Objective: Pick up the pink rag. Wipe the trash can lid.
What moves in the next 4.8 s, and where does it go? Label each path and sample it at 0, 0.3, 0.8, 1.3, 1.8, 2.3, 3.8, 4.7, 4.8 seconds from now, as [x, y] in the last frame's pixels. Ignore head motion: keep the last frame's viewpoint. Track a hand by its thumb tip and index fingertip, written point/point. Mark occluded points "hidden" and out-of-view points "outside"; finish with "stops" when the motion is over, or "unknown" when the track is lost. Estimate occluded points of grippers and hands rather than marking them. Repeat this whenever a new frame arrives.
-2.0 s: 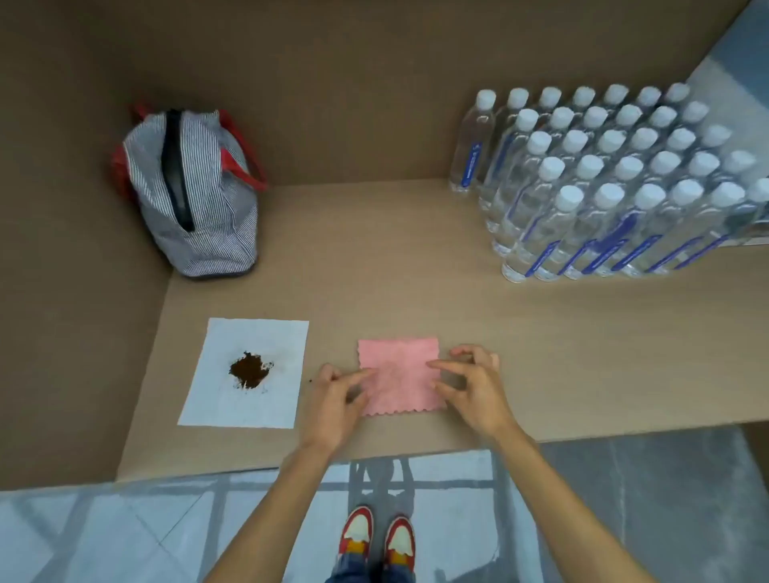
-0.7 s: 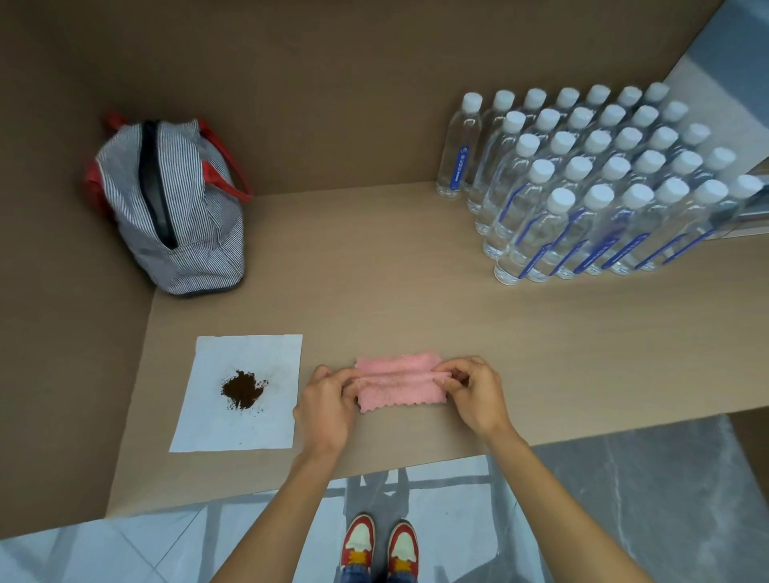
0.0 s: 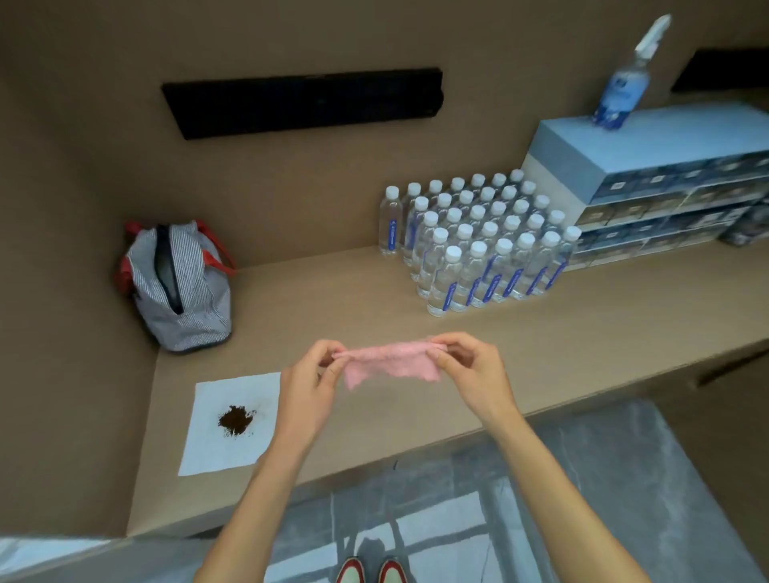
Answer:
pink rag: [392, 361] [436, 353] [568, 533] outside hidden outside outside outside outside
left hand: [344, 359]/[345, 362] [378, 335]/[386, 336] [498, 458]/[512, 468] outside unknown
right hand: [430, 357]/[425, 347] [486, 352]/[485, 341] outside/[654, 569] outside unknown

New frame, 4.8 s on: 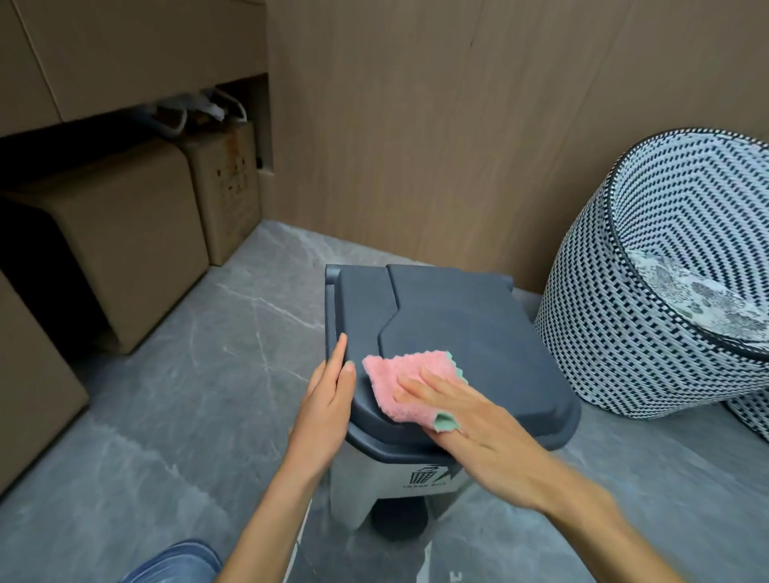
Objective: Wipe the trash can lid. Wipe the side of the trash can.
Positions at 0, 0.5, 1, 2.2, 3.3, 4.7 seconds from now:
pink rag: [411, 383] [486, 445] [529, 325] [383, 393] [506, 448] [508, 513]
left hand: [348, 363]/[343, 330] [348, 360]/[342, 330] [348, 360]/[342, 329] [328, 352]/[345, 339] [350, 352]/[339, 351] [432, 371]/[447, 347]
right hand: [423, 414]/[386, 384] [504, 444]/[468, 428] [553, 303]/[519, 303] [388, 437]/[369, 380] [492, 486]/[498, 438] [502, 512]/[521, 474]

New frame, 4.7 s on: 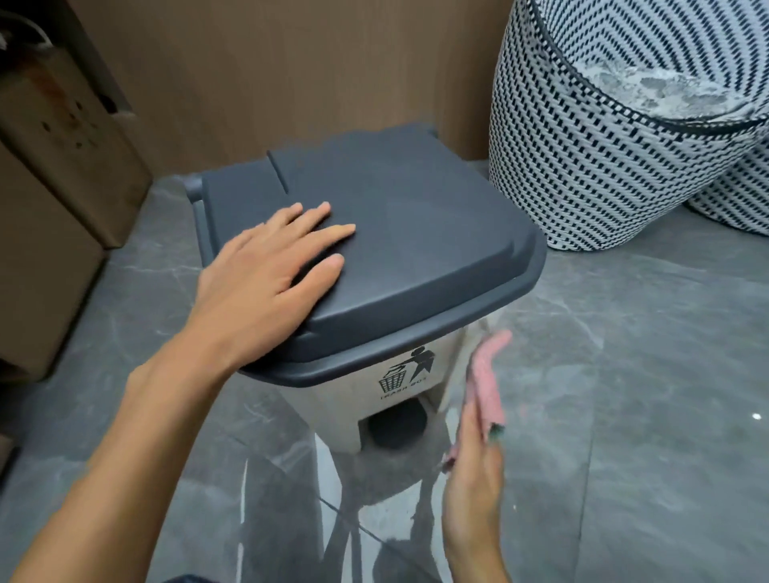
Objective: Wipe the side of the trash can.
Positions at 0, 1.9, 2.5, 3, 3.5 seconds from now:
pink rag: [485, 387] [402, 355] [443, 399] [587, 319] [504, 315]
right hand: [479, 388]/[490, 337] [352, 375]/[418, 339] [435, 401]/[447, 375] [612, 311]/[569, 285] [500, 299]/[472, 294]

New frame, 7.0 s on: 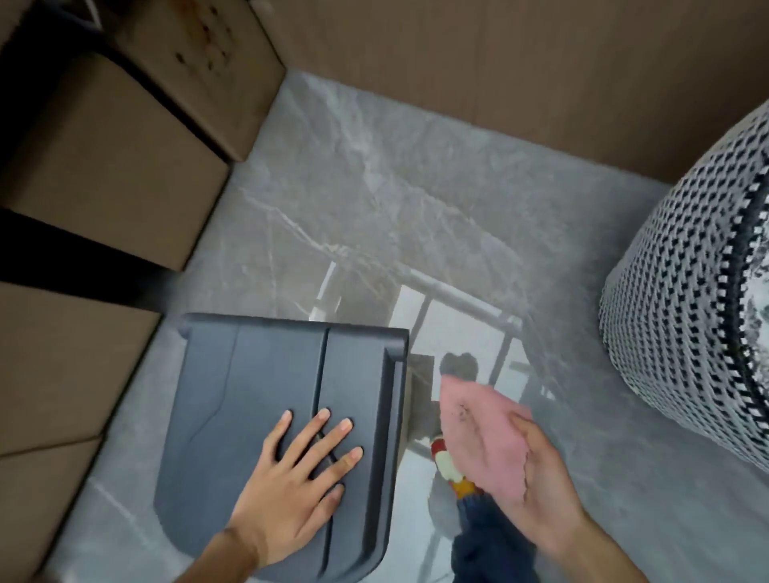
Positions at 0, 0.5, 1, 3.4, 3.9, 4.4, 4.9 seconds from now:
pink rag: [484, 436] [440, 295] [335, 304] hidden hidden hidden [281, 340]
left hand: [333, 484]/[352, 445] [265, 364]/[254, 330] [265, 328]/[227, 335] unknown
right hand: [504, 413]/[476, 403] [442, 262]/[424, 277] [327, 295]/[309, 311] unknown

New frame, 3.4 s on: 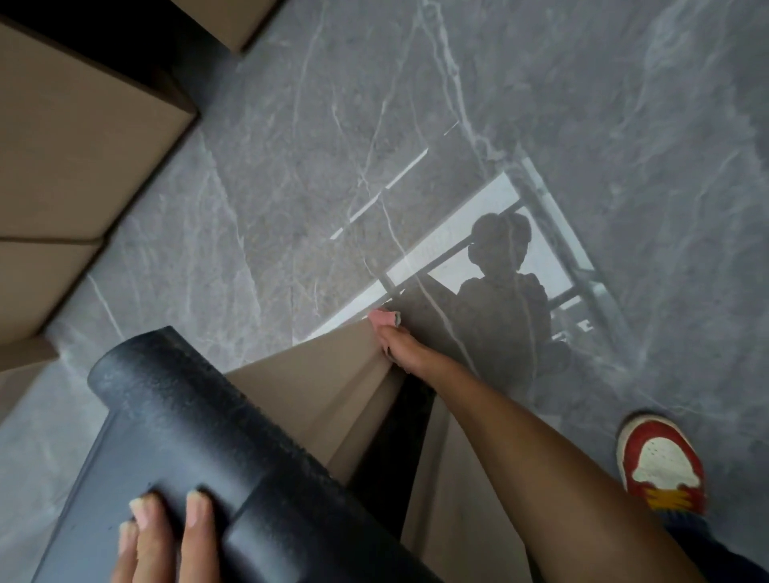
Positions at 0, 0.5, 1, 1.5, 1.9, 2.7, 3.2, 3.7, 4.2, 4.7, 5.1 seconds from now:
pink rag: hidden hidden hidden [339, 338] [414, 374] [11, 162] [77, 291] [240, 417] [297, 347] [181, 484] [302, 355]

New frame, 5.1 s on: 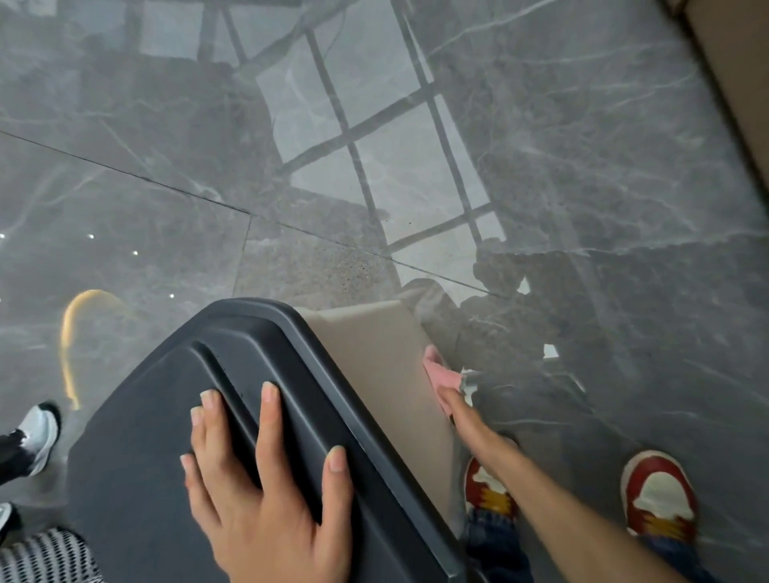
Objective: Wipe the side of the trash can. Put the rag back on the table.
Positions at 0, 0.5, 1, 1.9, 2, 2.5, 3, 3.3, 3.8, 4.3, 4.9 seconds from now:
pink rag: [440, 377] [325, 318] [394, 337] [506, 448] [522, 442] hidden hidden hidden hidden hidden hidden
left hand: [333, 452]/[265, 391] [338, 450]/[267, 391] [341, 435]/[274, 390] [328, 451]/[263, 390] [327, 450]/[264, 391] unknown
right hand: [435, 371]/[438, 371] [328, 332]/[296, 314] [394, 350]/[377, 334] [499, 432]/[475, 432] [539, 421]/[498, 412] unknown

